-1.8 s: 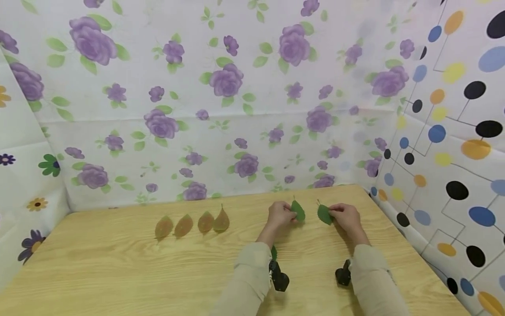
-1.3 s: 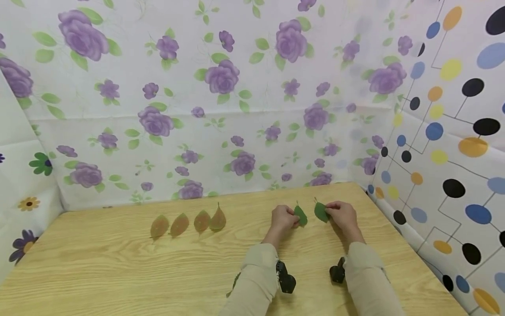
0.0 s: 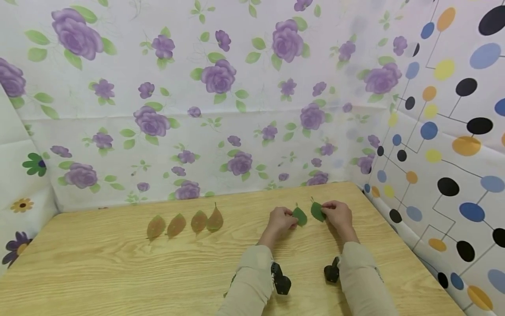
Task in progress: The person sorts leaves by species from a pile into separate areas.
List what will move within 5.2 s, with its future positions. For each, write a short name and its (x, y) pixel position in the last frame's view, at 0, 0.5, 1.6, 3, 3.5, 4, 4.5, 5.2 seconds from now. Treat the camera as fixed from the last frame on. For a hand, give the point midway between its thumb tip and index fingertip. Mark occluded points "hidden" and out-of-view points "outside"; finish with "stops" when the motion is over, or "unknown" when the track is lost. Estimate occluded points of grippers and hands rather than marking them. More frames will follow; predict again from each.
left hand: (291, 215) (292, 216) (263, 232) (237, 286) (238, 286) (241, 282) stops
right hand: (318, 206) (318, 207) (319, 207) (299, 202) (265, 230) (256, 245) stops

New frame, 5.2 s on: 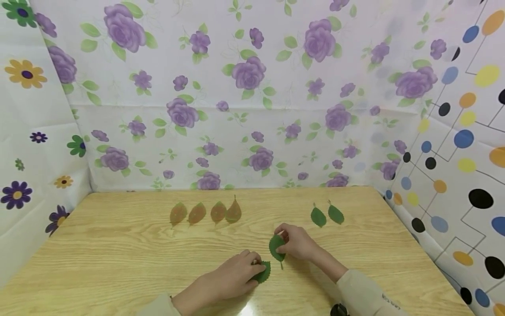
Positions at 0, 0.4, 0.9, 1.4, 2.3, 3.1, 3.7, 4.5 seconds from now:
oval green leaf: (277, 248) (278, 246) (280, 237) (286, 220) (302, 209) (303, 214) stops
broad serrated green leaf: (263, 271) (262, 272) (262, 273) (263, 273) (262, 276) (259, 273) (270, 243) (284, 221)
left hand: (258, 274) (256, 273) (256, 275) (256, 275) (256, 271) (256, 270) (264, 240) (275, 218)
right hand: (272, 241) (272, 238) (277, 226) (285, 210) (302, 201) (304, 208) stops

